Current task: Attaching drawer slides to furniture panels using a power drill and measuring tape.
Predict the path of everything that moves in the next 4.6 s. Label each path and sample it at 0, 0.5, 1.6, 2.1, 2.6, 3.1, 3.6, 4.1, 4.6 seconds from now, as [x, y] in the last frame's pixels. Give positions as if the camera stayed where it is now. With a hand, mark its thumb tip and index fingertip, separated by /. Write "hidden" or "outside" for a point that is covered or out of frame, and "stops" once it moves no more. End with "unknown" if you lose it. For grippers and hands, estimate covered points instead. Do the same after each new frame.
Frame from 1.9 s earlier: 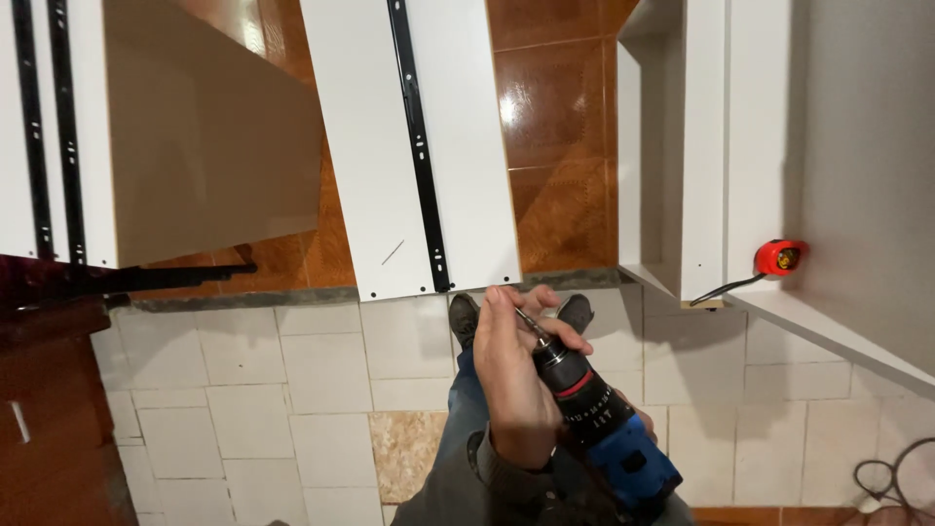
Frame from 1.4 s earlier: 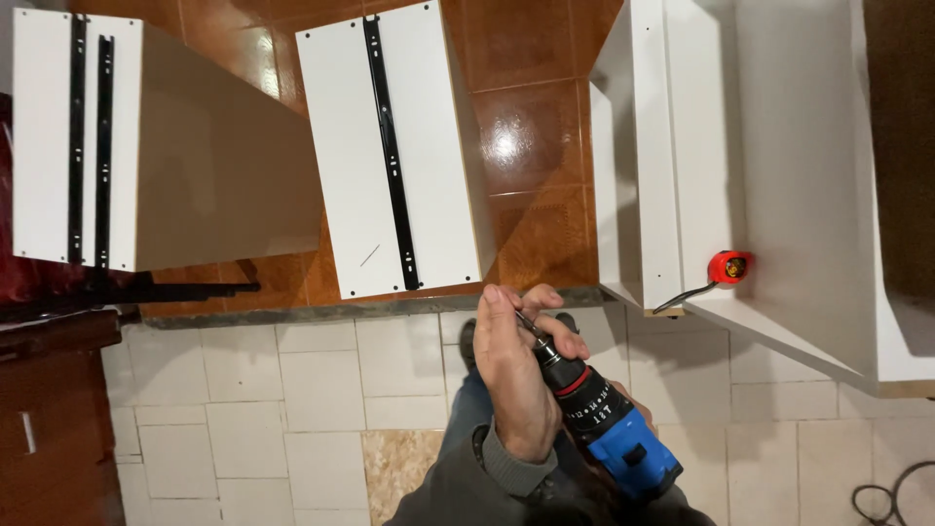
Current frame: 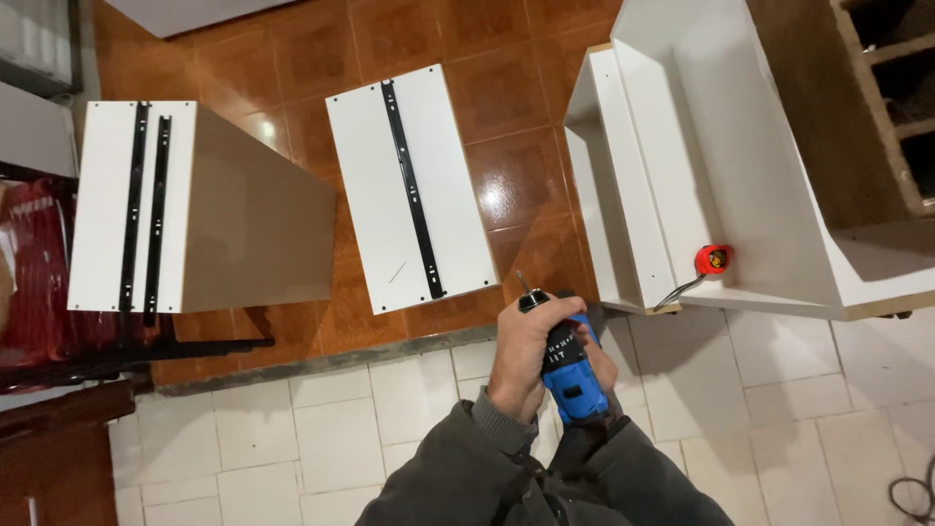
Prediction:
blue cordless drill: [567, 373] [619, 330] [675, 313] [695, 312] [664, 328] [704, 313] [700, 308] [685, 270] [551, 297]
screwdriver bit: [522, 281] [576, 252] hidden hidden hidden hidden hidden [632, 190] [470, 252]
small screw: hidden hidden hidden hidden hidden hidden hidden [660, 125] [449, 240]
left hand: [571, 298]/[573, 306] [645, 256]/[611, 239] [886, 211]/[876, 208] [886, 207]/[869, 210] [881, 217]/[861, 218] [876, 223]/[861, 220] [912, 204]/[901, 207] [651, 135]/[653, 129] [436, 237]/[426, 231]
right hand: [584, 363]/[575, 353] [612, 320]/[620, 299] [658, 321]/[685, 285] [676, 311]/[687, 281] [679, 305]/[655, 288] [703, 284]/[682, 269] [716, 275]/[686, 260] [657, 286]/[666, 275] [525, 314]/[523, 299]

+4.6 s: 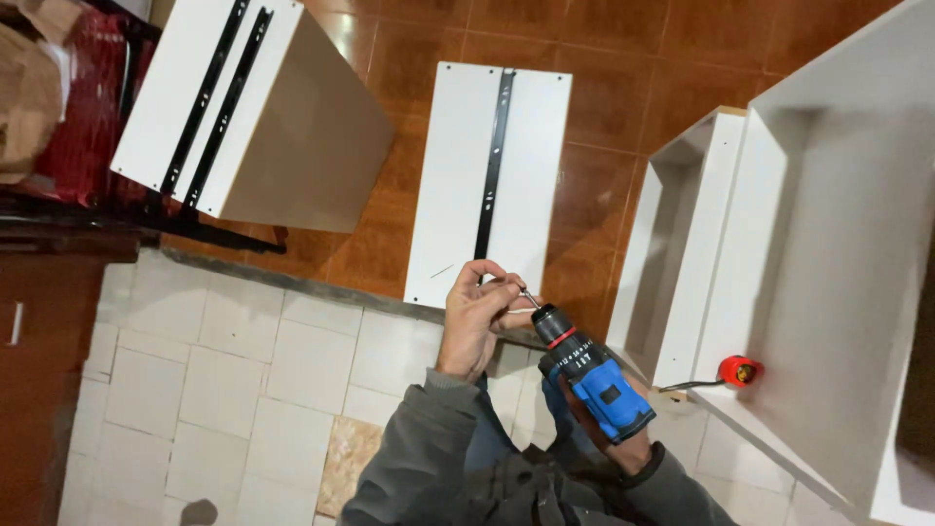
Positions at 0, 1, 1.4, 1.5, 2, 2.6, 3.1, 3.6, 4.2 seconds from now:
blue cordless drill: [596, 383] [508, 357] [499, 336] [498, 335] [499, 326] [493, 298] [485, 291] stops
black drawer slide: [491, 190] [491, 190] [482, 196] [482, 197] [478, 193] [469, 196] [472, 199] [475, 199] [485, 198]
small screw: [522, 289] [475, 307] [474, 292] [475, 289] [476, 287] hidden hidden hidden hidden
left hand: [510, 282]/[502, 269] [465, 308]/[478, 307] [462, 300]/[477, 291] [463, 299]/[479, 290] [465, 296]/[479, 288] [473, 316]/[482, 333] [469, 309]/[481, 324] stops
right hand: [562, 387]/[567, 372] [518, 380]/[513, 336] [512, 356]/[509, 313] [511, 354]/[510, 311] [513, 349]/[508, 307] [502, 326]/[510, 310] [494, 315]/[505, 301] stops

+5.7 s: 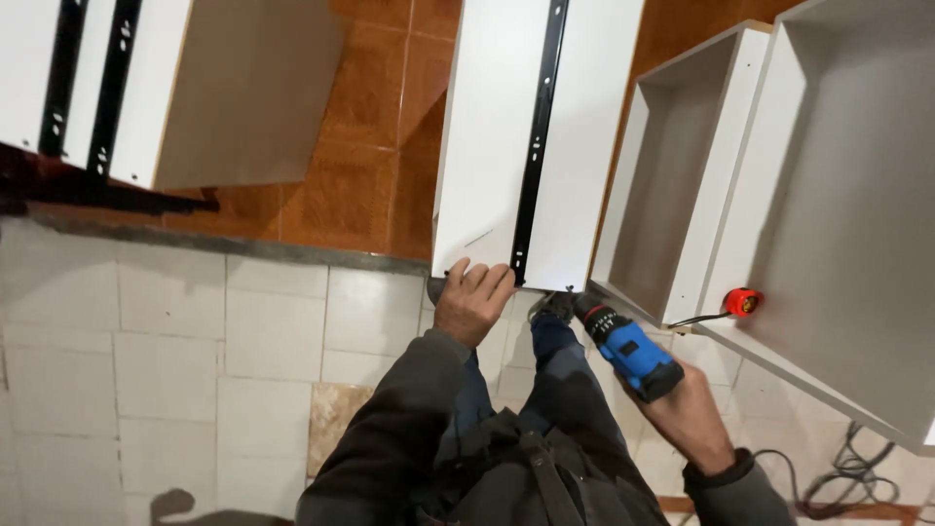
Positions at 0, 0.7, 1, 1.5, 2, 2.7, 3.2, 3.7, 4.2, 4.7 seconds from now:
blue cordless drill: [628, 351] [625, 373] [627, 370] hidden hidden [830, 231] [851, 212] [819, 209] stops
red tape measure: [742, 302] [742, 302] [742, 302] [742, 302] [742, 302] [742, 302] [742, 302] [753, 300] [647, 318] [576, 367]
black drawer slide: [536, 148] [547, 139] [545, 128] [547, 115] [548, 121] [537, 150] stops
screwdriver bit: hidden hidden [589, 296] hidden hidden [866, 165] [876, 146] hidden hidden hidden
left hand: [509, 287]/[509, 271] [545, 234]/[531, 196] [560, 121]/[533, 75] [557, 109]/[540, 65] [560, 110]/[537, 62] [483, 349]/[482, 332] unknown
right hand: [625, 377]/[633, 360] [609, 397]/[617, 380] [610, 392]/[619, 366] unknown

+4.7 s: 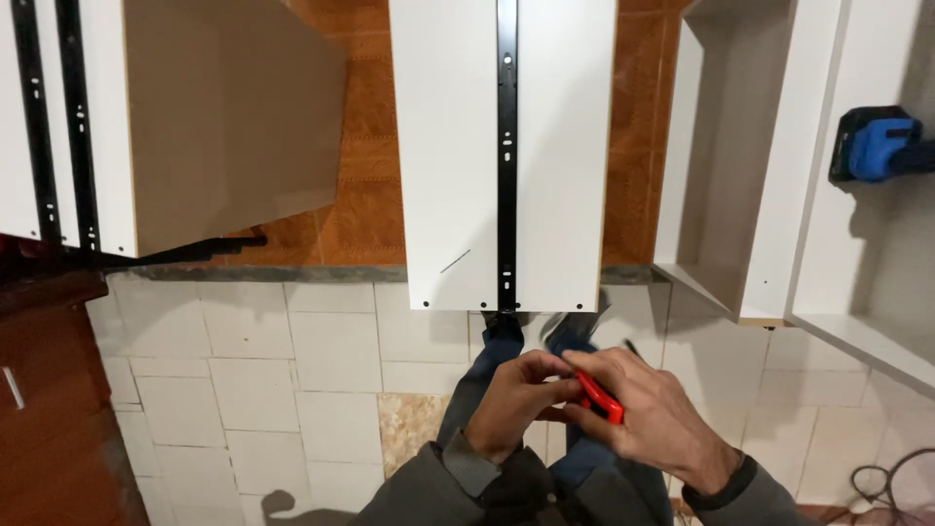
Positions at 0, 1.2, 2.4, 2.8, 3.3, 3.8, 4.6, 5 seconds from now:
red tape measure: [596, 396] [731, 264] [735, 260] [737, 264] [736, 256] [735, 251] [740, 248] [777, 154]
left hand: [573, 379]/[574, 374] [514, 322]/[505, 300] [519, 316]/[506, 292] [517, 316]/[504, 293] [513, 322]/[502, 299] [517, 319]/[505, 293] [522, 321]/[506, 295] [521, 223]/[498, 190]
right hand: [578, 410]/[575, 351] [706, 270]/[712, 257] [704, 269]/[711, 257] [705, 275]/[711, 260] [704, 266]/[711, 255] [705, 261]/[711, 253] [708, 259]/[716, 249] [745, 156]/[753, 141]

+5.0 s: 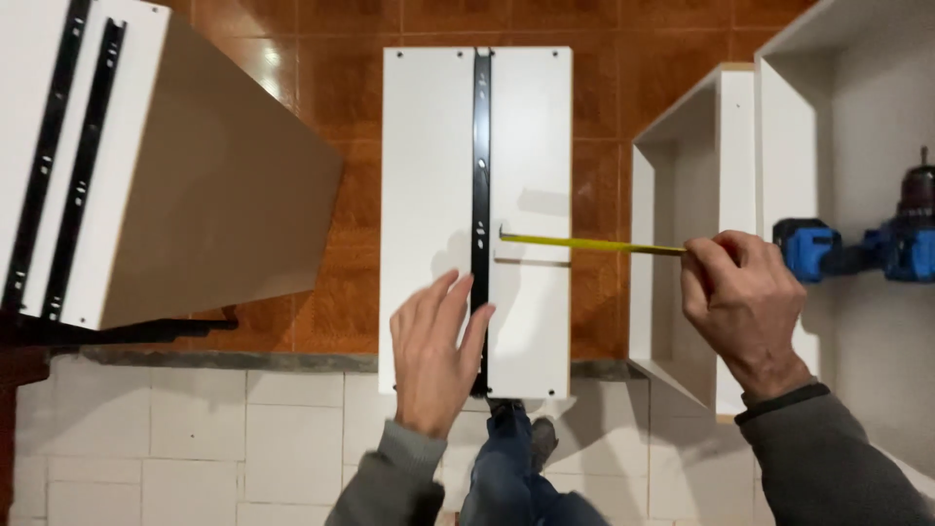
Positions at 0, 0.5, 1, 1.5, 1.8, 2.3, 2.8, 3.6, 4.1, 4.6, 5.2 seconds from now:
blue cordless drill: [884, 248] [884, 248] [884, 248] [884, 248] [884, 248] [884, 248] [884, 248] [884, 248] [884, 248] [884, 248] [805, 313]
red tape measure: [716, 259] [707, 102] [694, 60] [700, 55] [702, 50] [700, 55] [699, 64] [701, 63] [775, 296] [809, 350] [803, 376]
screwdriver bit: [925, 155] [925, 155] [925, 155] [925, 155] [925, 155] [925, 155] [925, 155] [925, 155] [925, 155] [925, 155] [820, 233]
left hand: [487, 314]/[465, 281] [490, 148]/[448, 113] [494, 138]/[461, 98] [499, 134]/[468, 98] [501, 134]/[469, 96] [502, 134]/[470, 95] [500, 136]/[469, 100] [503, 138]/[463, 92] [448, 177]/[394, 91] [384, 378]/[354, 334] [375, 291]/[354, 266]
right hand: [687, 259]/[692, 247] [678, 125]/[681, 109] [667, 89]/[671, 71] [668, 81]/[673, 62] [671, 79]/[675, 58] [670, 85]/[675, 62] [669, 88]/[675, 69] [673, 92]/[677, 72] [737, 292]/[809, 257] [775, 343]/[821, 347] [740, 303]/[747, 304]

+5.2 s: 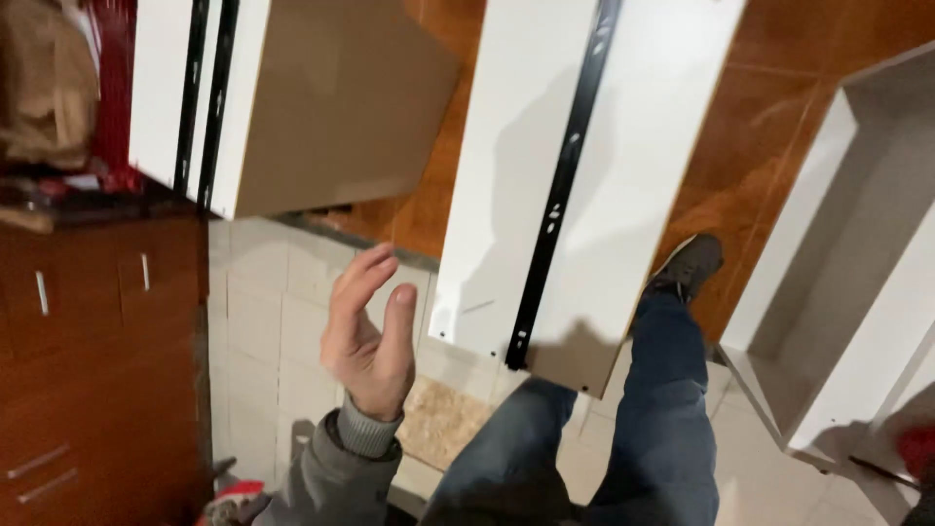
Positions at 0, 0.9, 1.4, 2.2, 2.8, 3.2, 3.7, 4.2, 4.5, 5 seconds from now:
blue cordless drill: outside [648, 502] [585, 452] [664, 437] [678, 433] [668, 441] [666, 495] outside outside outside
screwdriver bit: outside [515, 460] [517, 402] [490, 318] [474, 266] stops
thin drill bit: [478, 307] [478, 307] [478, 307] [478, 307] [471, 309] [483, 317] [471, 365] outside outside [548, 456]
left hand: [404, 288]/[386, 264] outside [520, 488]/[503, 458] [463, 281]/[464, 272] [462, 320]/[454, 310] [462, 323]/[463, 318] [437, 361]/[464, 353] outside outside [458, 516]/outside
right hand: [882, 347]/[894, 348] outside/[554, 516] [571, 490]/[536, 515] [588, 479]/[560, 432] [594, 469]/[573, 431] [587, 471]/[571, 457] [559, 511]/[570, 459] outside/[624, 492] outside/[643, 487] outside

